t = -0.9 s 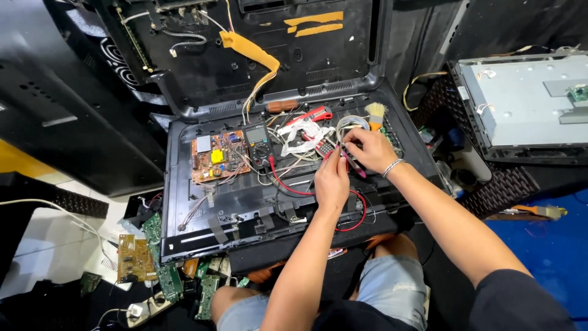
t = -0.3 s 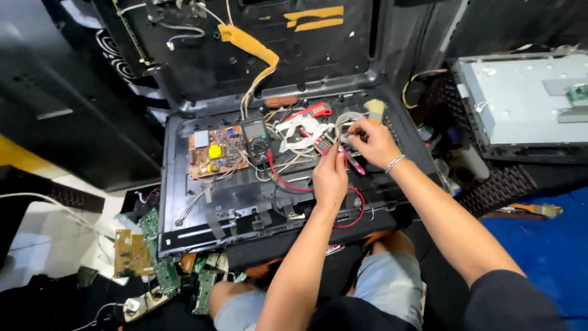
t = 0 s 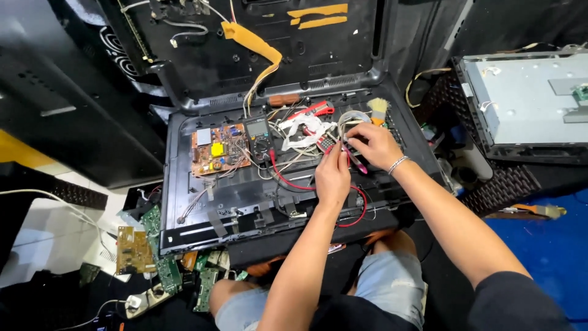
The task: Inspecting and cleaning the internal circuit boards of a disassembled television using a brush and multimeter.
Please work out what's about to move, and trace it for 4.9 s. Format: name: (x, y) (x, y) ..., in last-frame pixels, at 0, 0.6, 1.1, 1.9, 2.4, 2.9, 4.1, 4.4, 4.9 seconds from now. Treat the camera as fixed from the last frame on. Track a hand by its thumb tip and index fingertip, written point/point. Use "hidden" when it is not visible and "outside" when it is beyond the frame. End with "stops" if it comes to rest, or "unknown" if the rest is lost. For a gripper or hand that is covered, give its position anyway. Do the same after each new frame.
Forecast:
thin grey wire: (341, 142) (342, 141) (342, 141) (342, 136) (340, 135) (341, 139) (315, 159) (314, 157) (327, 162)
red and yellow handled tool: hidden hidden hidden hidden hidden hidden (338, 177) (350, 166) (349, 176)
left hand: (346, 154)/(342, 142) (345, 154)/(342, 142) (345, 154)/(341, 143) (345, 153)/(341, 143) (344, 153)/(341, 143) (345, 155)/(342, 144) (313, 161)/(306, 157) (312, 166)/(311, 161) (324, 173)/(324, 164)
right hand: (351, 141)/(349, 137) (350, 144)/(350, 138) (350, 141)/(351, 140) (357, 128)/(358, 127) (352, 124)/(355, 124) (363, 115)/(364, 112) (356, 138)/(340, 144) (351, 160)/(350, 157) (347, 184)/(346, 168)

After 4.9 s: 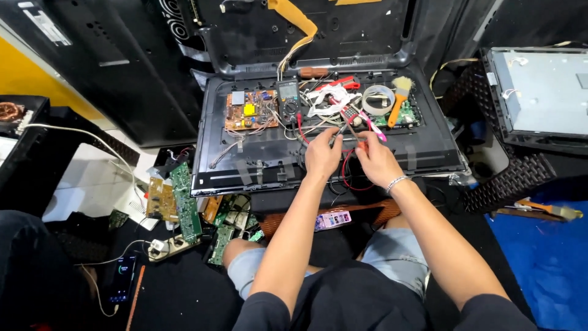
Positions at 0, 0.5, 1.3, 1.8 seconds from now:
right hand: (359, 151)/(359, 137) (360, 156)/(353, 140) (360, 153)/(351, 138) (355, 147)/(347, 133)

